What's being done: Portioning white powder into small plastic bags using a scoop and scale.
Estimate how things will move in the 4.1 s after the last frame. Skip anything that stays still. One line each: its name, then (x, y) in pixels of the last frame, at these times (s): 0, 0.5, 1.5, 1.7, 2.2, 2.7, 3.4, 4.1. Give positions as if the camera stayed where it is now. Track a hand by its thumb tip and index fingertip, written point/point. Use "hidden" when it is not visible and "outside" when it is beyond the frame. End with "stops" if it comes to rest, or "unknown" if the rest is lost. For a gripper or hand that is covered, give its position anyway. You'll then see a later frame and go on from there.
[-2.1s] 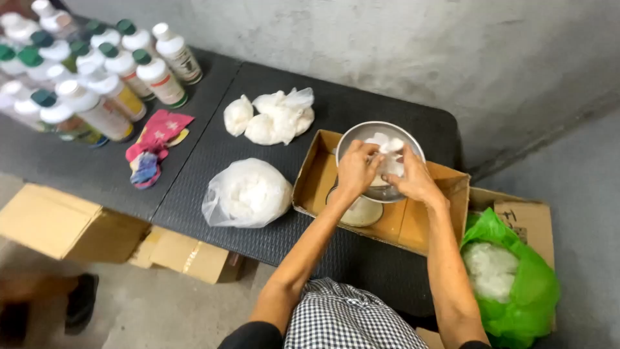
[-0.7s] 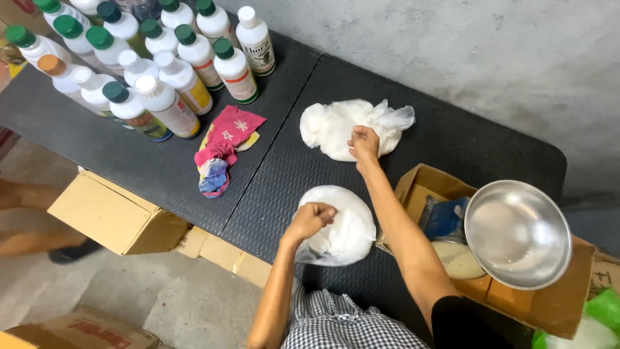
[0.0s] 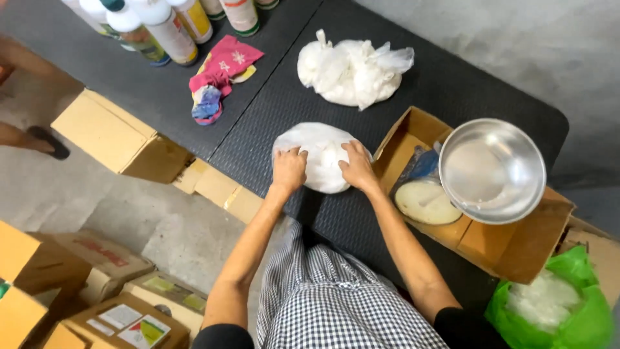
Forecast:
open translucent plastic bag: (321, 157) (324, 168) (316, 170) (320, 169) (313, 169) (322, 166) (320, 170) (322, 173)
left hand: (298, 169)/(304, 155) (308, 177)/(312, 163) (321, 177)/(317, 164) (307, 170)/(307, 167) (302, 157)/(303, 158) (305, 174)/(308, 168) (305, 159)/(305, 157) (308, 167)/(310, 163)
right hand: (340, 162)/(343, 144) (334, 182)/(338, 164) (338, 161)/(335, 160) (354, 155)/(354, 157) (322, 185)/(319, 177) (339, 179)/(349, 166) (345, 159)/(350, 157) (343, 168)/(345, 157)

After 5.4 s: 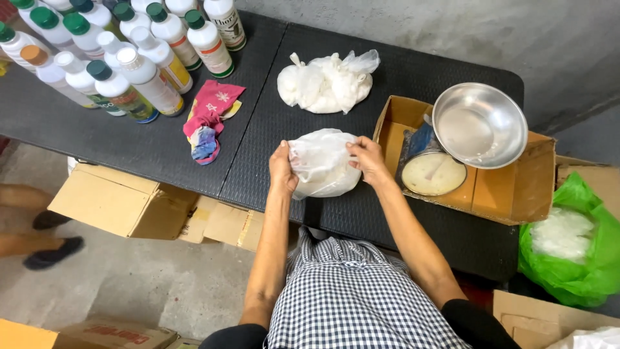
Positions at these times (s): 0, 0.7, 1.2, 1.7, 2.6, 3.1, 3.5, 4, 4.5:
open translucent plastic bag: (323, 162) (319, 161) (323, 161) (322, 159) (324, 166) (330, 161) (450, 128) (497, 129) (495, 134)
left hand: (283, 142)/(293, 142) (282, 148)/(292, 146) (300, 172)/(294, 160) (276, 156)/(284, 151) (283, 151)/(289, 149) (291, 164)/(305, 144) (429, 133)/(426, 96) (473, 138)/(491, 97) (473, 135)/(495, 108)
right hand: (348, 144)/(351, 147) (347, 143)/(346, 130) (357, 135)/(351, 137) (370, 140)/(362, 138) (368, 152)/(358, 151) (390, 148)/(384, 136) (499, 166)/(525, 122) (536, 158)/(571, 104) (538, 141)/(552, 110)

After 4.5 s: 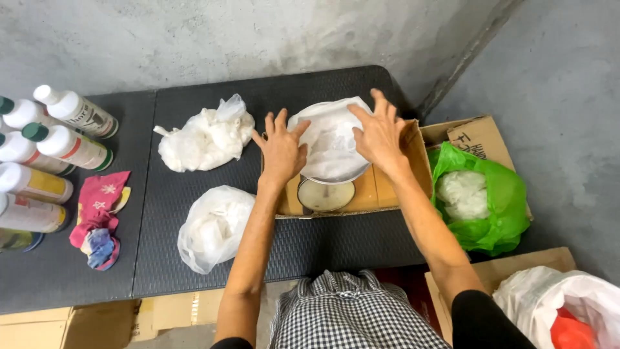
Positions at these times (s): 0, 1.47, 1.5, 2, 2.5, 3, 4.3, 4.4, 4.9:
open translucent plastic bag: (332, 138) (348, 133) stops
red plastic scoop: (572, 332) (572, 332) (572, 332) (561, 321) (592, 348) (596, 337) (575, 313) (584, 325) (580, 318)
left hand: (304, 152)/(308, 123) (461, 221)/(463, 212) (465, 226)/(468, 216) (556, 298)/(563, 282) (590, 308)/(599, 273) outside outside outside (619, 303)/outside
right hand: (356, 137)/(350, 109) (516, 288)/(530, 285) (531, 300)/(545, 297) outside outside outside (594, 334)/(612, 332) (603, 345)/outside (602, 341)/(609, 335)

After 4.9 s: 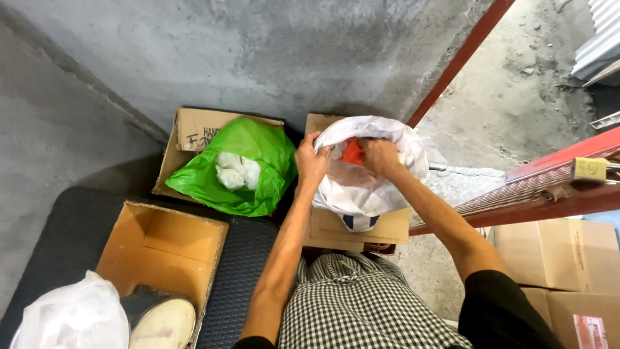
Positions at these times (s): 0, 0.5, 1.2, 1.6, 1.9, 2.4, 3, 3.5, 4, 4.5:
red plastic scoop: (354, 151) (345, 156) (362, 161) (360, 169) (371, 171) (372, 170) (219, 256) outside outside outside
left hand: (328, 147)/(319, 133) (325, 146)/(317, 133) (315, 140)/(310, 126) (319, 150)/(312, 136) (317, 151)/(319, 137) (308, 165)/(289, 152) (161, 329)/(153, 321) outside outside outside
right hand: (365, 154)/(363, 147) (352, 161)/(353, 148) (375, 172)/(381, 161) (372, 179)/(381, 170) (383, 181)/(393, 173) (394, 177)/(403, 168) (259, 228)/(262, 218) (89, 348)/(62, 339) outside outside

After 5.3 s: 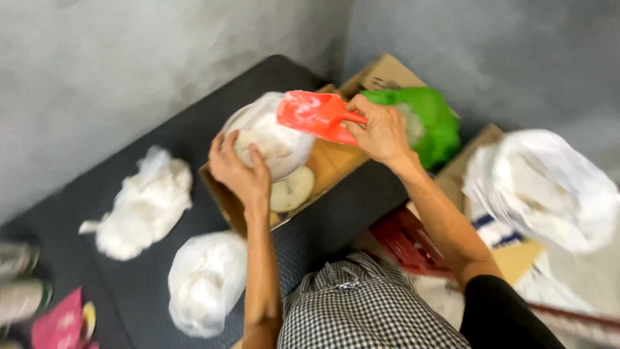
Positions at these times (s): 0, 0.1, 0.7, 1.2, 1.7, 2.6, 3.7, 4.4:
red plastic scoop: (315, 115) (358, 116) (618, 211) (575, 199) (569, 177) (526, 157) (565, 172) (592, 163)
left hand: (255, 147)/(237, 132) (277, 142)/(263, 128) (455, 223)/(449, 204) (539, 192)/(549, 183) (546, 143)/(547, 122) (535, 132)/(533, 120) (519, 128)/(520, 119) (503, 164)/(493, 157)
right hand: (344, 123)/(350, 110) (385, 127)/(395, 115) outside (584, 201)/(583, 201) (571, 184)/(581, 180) (528, 160)/(533, 154) (565, 185)/(579, 183) (607, 180)/outside

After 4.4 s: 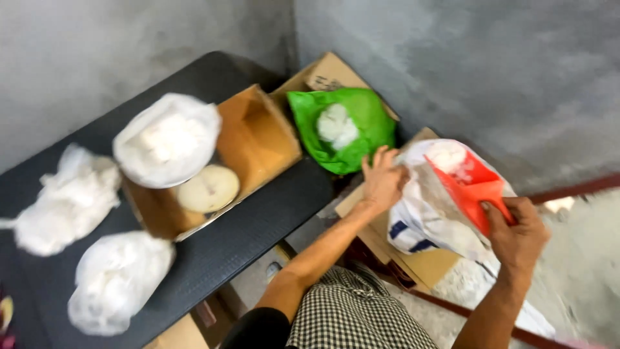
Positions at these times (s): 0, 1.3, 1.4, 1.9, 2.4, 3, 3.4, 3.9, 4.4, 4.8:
red plastic scoop: (471, 186) (195, 119) (191, 125) (187, 130) (317, 140) (445, 194) (441, 191) stops
left hand: (409, 179)/(400, 171) (129, 172)/(122, 171) (129, 171)/(123, 170) (125, 172)/(109, 164) (188, 159)/(168, 147) (427, 191)/(445, 168) (459, 165)/(460, 159) (424, 193)/(425, 178) (352, 219)/(355, 224) (177, 213)/(188, 214)
right hand: (488, 203)/(501, 206) (157, 132)/(152, 132) (156, 134)/(152, 136) (161, 140)/(153, 133) (317, 156)/(325, 146) (466, 198)/(473, 183) (469, 182)/(464, 154) (493, 117)/(493, 109) (280, 24)/(273, 27) (186, 120)/(194, 100)

